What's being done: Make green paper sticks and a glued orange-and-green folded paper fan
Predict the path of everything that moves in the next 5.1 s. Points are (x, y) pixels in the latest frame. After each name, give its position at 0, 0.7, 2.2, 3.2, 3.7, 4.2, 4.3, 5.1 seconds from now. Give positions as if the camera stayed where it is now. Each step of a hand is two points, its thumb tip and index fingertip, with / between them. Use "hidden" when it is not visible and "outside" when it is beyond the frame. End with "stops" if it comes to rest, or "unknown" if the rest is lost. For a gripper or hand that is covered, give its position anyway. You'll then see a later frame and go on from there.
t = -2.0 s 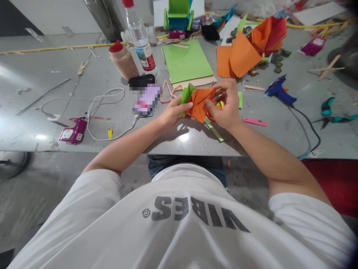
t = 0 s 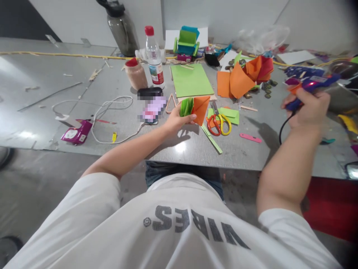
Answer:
orange-and-green folded paper fan: (195, 108) (194, 107) (195, 110) (194, 108) (193, 106) (191, 103) (191, 103) (187, 98)
blue hot glue gun: (310, 87) (227, 108) (221, 114) (225, 113) (224, 113) (222, 114) (222, 114) (218, 117)
left hand: (198, 116)/(193, 105) (198, 116)/(193, 104) (201, 121)/(194, 110) (199, 116)/(193, 106) (198, 114)/(191, 105) (196, 111)/(189, 103) (196, 111)/(189, 103) (192, 105)/(186, 98)
right hand: (289, 84)/(292, 96) (215, 115)/(213, 116) (210, 116)/(222, 120) (214, 114)/(227, 119) (213, 115)/(227, 119) unknown

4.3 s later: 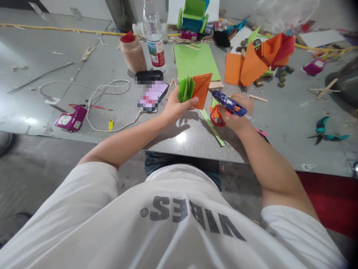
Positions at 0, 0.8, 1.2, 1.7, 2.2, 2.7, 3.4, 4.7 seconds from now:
orange-and-green folded paper fan: (195, 90) (191, 83) (189, 80) (186, 77) (182, 81) (184, 86) (179, 86) (181, 89)
blue hot glue gun: (228, 103) (224, 107) (223, 107) (222, 107) (215, 111) (215, 113) (203, 115) (205, 114)
left hand: (200, 98)/(192, 89) (196, 92)/(189, 83) (195, 89)/(187, 79) (194, 84)/(184, 68) (190, 77)/(186, 74) (178, 80)/(180, 82) (183, 92)/(180, 86) (184, 96)/(179, 92)
right hand: (217, 105)/(232, 111) (213, 109)/(228, 113) (215, 110)/(229, 115) (213, 111)/(227, 115) (204, 113)/(214, 117) (202, 118)/(212, 117) (195, 120)/(203, 119) (203, 120)/(213, 119)

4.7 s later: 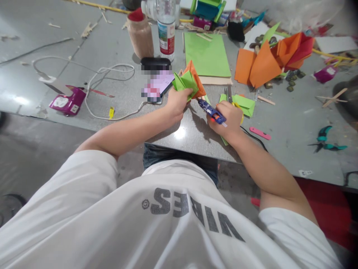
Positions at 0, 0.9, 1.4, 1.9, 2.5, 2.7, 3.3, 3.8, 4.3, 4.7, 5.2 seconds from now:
orange-and-green folded paper fan: (189, 81) (189, 79) (189, 79) (200, 83) (201, 81) (201, 79) (207, 88) (210, 91) (213, 90) (213, 84) (207, 101)
blue hot glue gun: (212, 111) (214, 110) (260, 82) (297, 82) (287, 101) (290, 105) stops
left hand: (192, 89)/(187, 85) (191, 88)/(187, 83) (191, 88)/(187, 82) (201, 76)/(200, 83) (203, 87)/(198, 87) (202, 86)/(197, 87) (206, 82)/(201, 86) (211, 89)/(198, 89) (208, 84)/(200, 90) (206, 84)/(197, 91) (213, 93)/(206, 92)
right hand: (209, 117)/(219, 117) (212, 114)/(220, 116) (241, 91)/(244, 91) (284, 93)/(285, 87) (273, 93)/(270, 103) (252, 84)/(254, 86) (218, 101)/(214, 100) (215, 89)/(220, 93) (222, 87)/(223, 94) (214, 92)/(219, 91) (209, 98)/(213, 99)

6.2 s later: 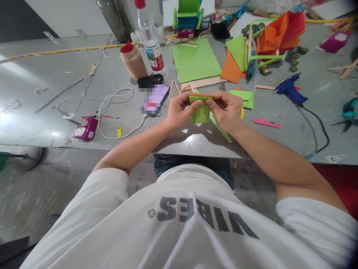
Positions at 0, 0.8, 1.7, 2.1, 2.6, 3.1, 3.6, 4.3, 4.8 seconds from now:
orange-and-green folded paper fan: (200, 108) (201, 113) (202, 105) (196, 102) (197, 104) (201, 108) (200, 107) (168, 65) (159, 68)
left hand: (203, 99)/(201, 99) (205, 103)/(200, 107) (206, 121)/(207, 98) (201, 127)/(202, 90) (199, 124)/(204, 91) (205, 116)/(209, 112) (208, 117)/(208, 115) (176, 67)/(177, 66) (167, 62)/(169, 65)
right hand: (201, 102)/(205, 103) (205, 107)/(207, 108) (210, 101)/(210, 97) (203, 112)/(205, 104) (204, 115)/(207, 111) (212, 120)/(209, 103) (203, 113)/(208, 108) (187, 145)/(172, 119) (191, 107)/(201, 104)

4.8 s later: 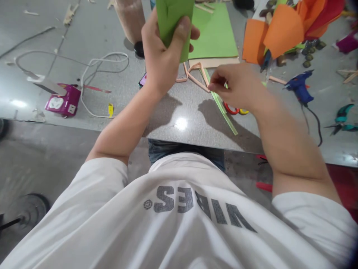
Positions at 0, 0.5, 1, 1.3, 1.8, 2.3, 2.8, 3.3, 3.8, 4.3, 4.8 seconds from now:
orange-and-green folded paper fan: (175, 22) (195, 55) (193, 58) (194, 57) (195, 58) (196, 60) (196, 59) (196, 58) (195, 57) (194, 59) (201, 67)
left hand: (189, 15)/(189, 21) (211, 52)/(202, 62) (210, 52)/(200, 64) (208, 53)/(201, 64) (207, 57)/(201, 64) (207, 58)/(201, 65) (203, 60)/(200, 64) (203, 57)/(201, 64) (205, 54)/(200, 63) (208, 58)/(200, 63) (213, 68)/(207, 73)
right hand: (202, 89)/(212, 88) (210, 101)/(215, 105) (204, 112)/(218, 114) (202, 136)/(202, 137) (202, 133)/(205, 138) (206, 127)/(205, 129) (200, 133)/(203, 136) (203, 122)/(200, 127) (202, 128)/(199, 126) (224, 101)/(224, 109) unknown

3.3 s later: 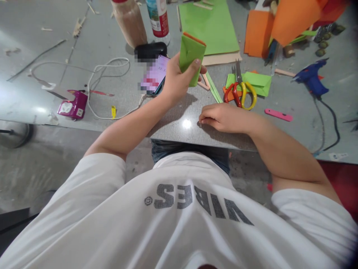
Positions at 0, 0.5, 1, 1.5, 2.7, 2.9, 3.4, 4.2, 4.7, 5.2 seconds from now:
orange-and-green folded paper fan: (192, 56) (190, 55) (190, 57) (197, 65) (210, 89) (209, 89) (208, 89) (211, 94) (207, 83) (211, 74)
left hand: (199, 54)/(198, 62) (201, 52)/(196, 61) (204, 55)/(196, 61) (210, 65)/(204, 70) (213, 82)/(208, 87) (214, 81)/(206, 89) (213, 81)/(206, 88) (216, 90)/(207, 94) (205, 60)/(204, 75) (208, 66)/(205, 67)
right hand: (202, 121)/(200, 125) (202, 126)/(199, 125) (222, 98)/(223, 106) unknown

